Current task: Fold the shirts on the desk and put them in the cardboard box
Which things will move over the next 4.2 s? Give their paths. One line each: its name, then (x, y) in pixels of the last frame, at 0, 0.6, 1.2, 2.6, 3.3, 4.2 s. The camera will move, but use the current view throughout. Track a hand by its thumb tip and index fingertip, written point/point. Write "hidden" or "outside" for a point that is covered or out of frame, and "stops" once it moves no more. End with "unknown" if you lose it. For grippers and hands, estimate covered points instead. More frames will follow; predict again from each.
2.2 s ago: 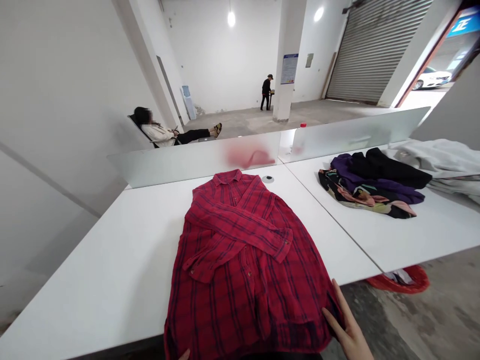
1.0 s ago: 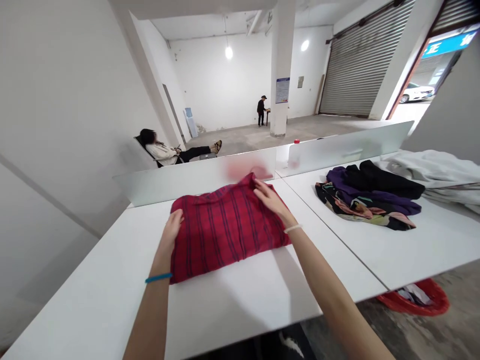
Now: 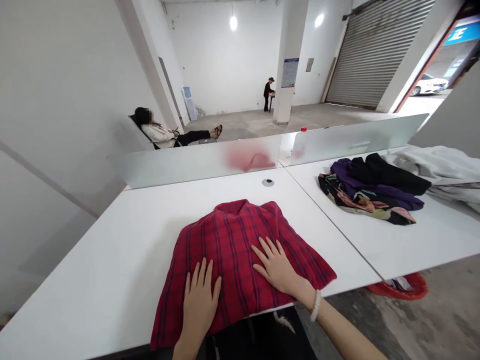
red plaid shirt: (236, 265) (240, 267) (240, 266) (210, 269) (193, 264) (195, 318)
left hand: (217, 276)/(212, 258) (217, 277)/(212, 260) (253, 283)/(250, 262) (219, 244)/(216, 237) (146, 312)/(138, 309) outside/(173, 350)
right hand: (255, 263)/(252, 245) (226, 233)/(226, 219) (237, 226)/(236, 220) (244, 242)/(243, 229) (163, 345)/(153, 323) (254, 356)/outside

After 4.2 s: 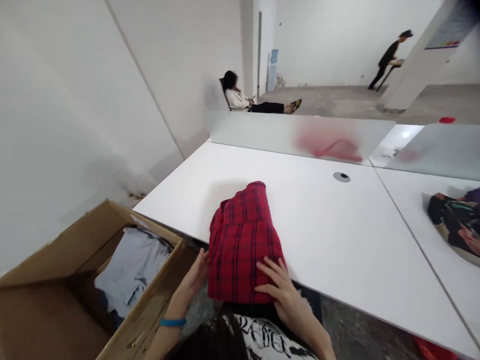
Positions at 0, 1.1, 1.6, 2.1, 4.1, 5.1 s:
red plaid shirt: (244, 245) (235, 259) (90, 226) (139, 258) stops
black floral shirt: (456, 225) hidden hidden hidden (435, 175) (272, 223)
left hand: (205, 249)/(221, 255) (111, 313)/(134, 286) unknown
right hand: (277, 297)/(254, 289) (222, 250)/(213, 231) (61, 210)/(40, 188) (132, 252)/(131, 249) outside/(478, 156) (281, 244)/(278, 236)

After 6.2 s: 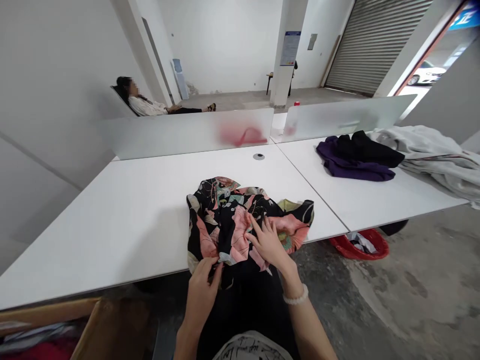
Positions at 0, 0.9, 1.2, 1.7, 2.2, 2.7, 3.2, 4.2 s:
black floral shirt: (240, 222) (247, 209) (232, 231) (238, 222) (234, 237) (236, 234) (227, 238) (224, 218)
left hand: (220, 265)/(221, 262) (222, 244)/(224, 234) (211, 241)/(211, 228) (225, 242)/(226, 238) (184, 243)/(184, 249) (134, 259)/(128, 258) (232, 244)/(230, 226) (215, 180)/(214, 173)
right hand: (247, 232)/(248, 215) (314, 208)/(312, 214) unknown

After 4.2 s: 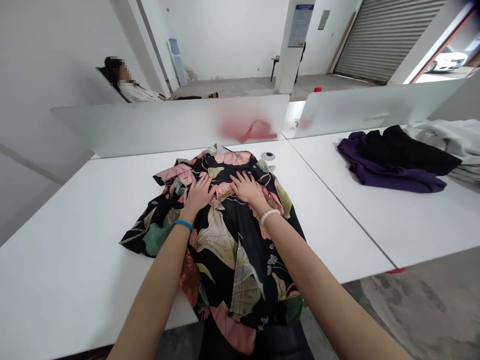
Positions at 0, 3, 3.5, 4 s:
black floral shirt: (225, 235) hidden (214, 241) (218, 238)
left hand: (215, 188)/(214, 178) (58, 196)/(64, 184) (229, 204)/(228, 197) (249, 211)/(245, 190)

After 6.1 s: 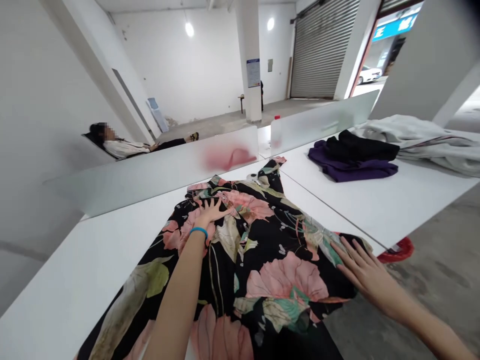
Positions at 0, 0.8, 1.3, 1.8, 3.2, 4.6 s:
black floral shirt: (236, 255) (241, 252) (240, 258) (243, 259) (243, 266) (228, 258)
right hand: (340, 269)/(326, 248) (254, 284)/(247, 276) (301, 264)/(293, 251) (273, 340)/(258, 339) (279, 304)/(268, 291) (253, 187)/(247, 182)

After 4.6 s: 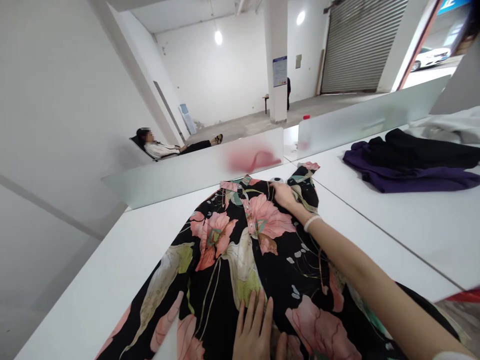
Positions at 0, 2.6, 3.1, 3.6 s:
left hand: (274, 327)/(272, 300) (279, 340)/(275, 305) (280, 339)/(274, 304) (278, 343)/(280, 313)
right hand: (276, 193)/(270, 186) outside unknown

